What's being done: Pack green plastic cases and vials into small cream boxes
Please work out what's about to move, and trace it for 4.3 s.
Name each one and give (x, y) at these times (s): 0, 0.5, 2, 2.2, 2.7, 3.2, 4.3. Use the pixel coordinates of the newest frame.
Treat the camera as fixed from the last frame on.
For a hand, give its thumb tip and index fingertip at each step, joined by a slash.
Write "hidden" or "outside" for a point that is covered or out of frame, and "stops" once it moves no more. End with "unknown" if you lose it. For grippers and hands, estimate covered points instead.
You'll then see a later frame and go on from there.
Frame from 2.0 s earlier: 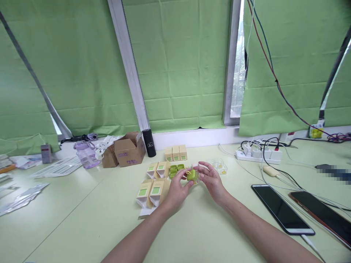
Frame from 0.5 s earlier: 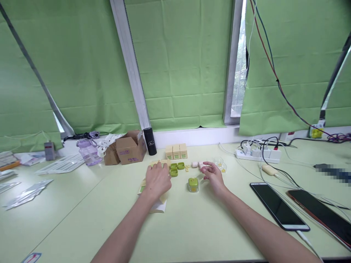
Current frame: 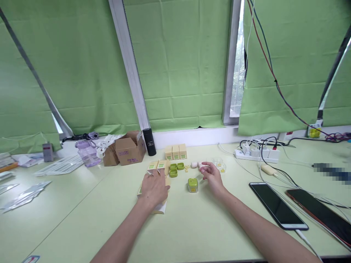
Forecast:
small cream box with green label: (160, 199) (176, 176) (191, 173) (191, 174) (187, 175) (180, 162) (188, 168)
left hand: (167, 186)/(162, 175) (173, 173)/(174, 167) (184, 177)/(186, 171) (186, 179)/(186, 175) (194, 186)/(184, 169) (183, 171)/(178, 161) (184, 167)/(180, 164)
right hand: (201, 169)/(202, 164) (201, 167)/(201, 163) (200, 176)/(200, 159) (201, 175)/(200, 162) (201, 174)/(200, 163) (200, 174)/(199, 163) (198, 175)/(191, 166)

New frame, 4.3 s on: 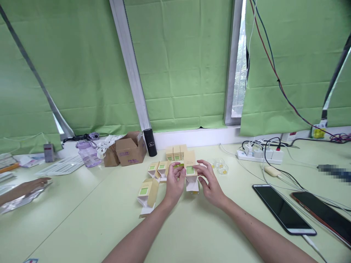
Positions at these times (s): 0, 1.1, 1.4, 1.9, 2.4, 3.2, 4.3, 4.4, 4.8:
left hand: (185, 168)/(181, 165) (189, 175)/(187, 166) (188, 174)/(187, 166) (190, 175)/(188, 166) (190, 175)/(188, 166) (198, 190)/(190, 162) unknown

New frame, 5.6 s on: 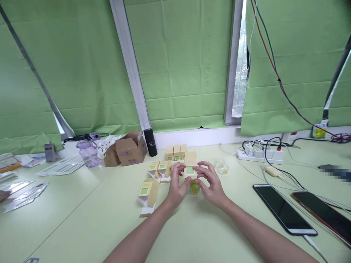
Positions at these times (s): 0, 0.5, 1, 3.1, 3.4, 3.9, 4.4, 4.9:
green plastic case with clear base: (195, 188) (195, 188) (195, 188) (203, 177) (203, 176) (203, 176) (204, 175) (204, 166)
small cream box with green label: (190, 167) (190, 167) (190, 165) (191, 181) (192, 182) stops
left hand: (189, 176)/(185, 168) (189, 175)/(185, 168) (189, 174)/(186, 166) (190, 185)/(188, 175) (189, 180)/(186, 171) (187, 173)/(187, 172) (184, 181)/(187, 169) (185, 183)/(188, 170)
right hand: (197, 178)/(193, 169) (197, 177)/(193, 170) (196, 176)/(193, 167) (207, 181)/(203, 175) (207, 182)/(203, 175) (207, 182)/(204, 176) (207, 181)/(202, 176) (206, 169)/(204, 162)

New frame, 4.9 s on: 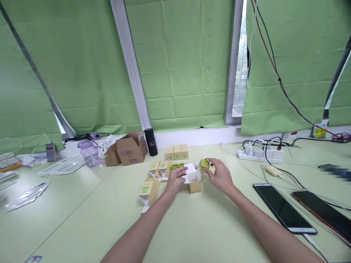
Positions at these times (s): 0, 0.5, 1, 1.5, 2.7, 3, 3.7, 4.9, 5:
green plastic case with clear base: (205, 165) (198, 164) (197, 168) (196, 174) (195, 181) stops
left hand: (185, 182)/(188, 169) (187, 184)/(191, 171) (187, 184)/(191, 170) (186, 184)/(191, 171) (186, 184)/(191, 170) (187, 184)/(191, 171) (187, 181)/(191, 171) (193, 177)/(190, 172) (194, 178)/(190, 172)
right hand: (206, 168)/(205, 161) (202, 168)/(200, 159) (201, 171)/(196, 162) (200, 177)/(195, 168) (198, 175)/(195, 179) (198, 178)/(195, 181) (198, 177)/(194, 180) (206, 178)/(202, 169) (206, 179)/(201, 169)

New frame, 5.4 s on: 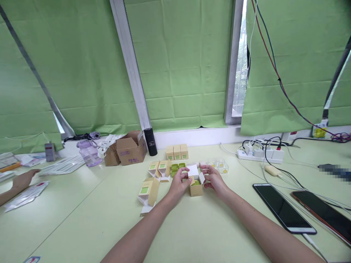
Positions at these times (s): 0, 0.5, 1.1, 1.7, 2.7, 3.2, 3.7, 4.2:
right hand: (206, 179)/(201, 168) (206, 179)/(202, 168) (198, 177)/(200, 169) (196, 178)/(198, 170) (198, 178)/(198, 170) (198, 175)/(199, 173) (199, 182)/(198, 182) (199, 184)/(199, 184)

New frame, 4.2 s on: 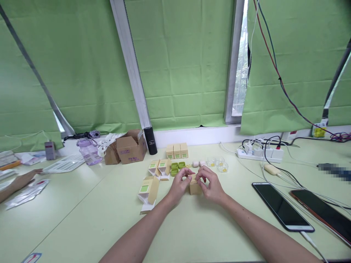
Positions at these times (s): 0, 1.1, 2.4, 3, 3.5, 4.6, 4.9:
small cream box with green label: (195, 186) (195, 184) (193, 182) (193, 181) (193, 180) (193, 161) (193, 150)
left hand: (193, 176)/(193, 175) (194, 180)/(193, 175) (187, 176)/(188, 172) (184, 177)/(186, 172) (183, 175)/(185, 174) (191, 165)/(196, 153) (193, 153)/(196, 144)
right hand: (198, 183)/(198, 183) (198, 179)/(197, 172) (202, 179)/(200, 171) (201, 182)/(198, 171) (203, 180)/(200, 179) (204, 184)/(199, 183) (203, 184)/(199, 183)

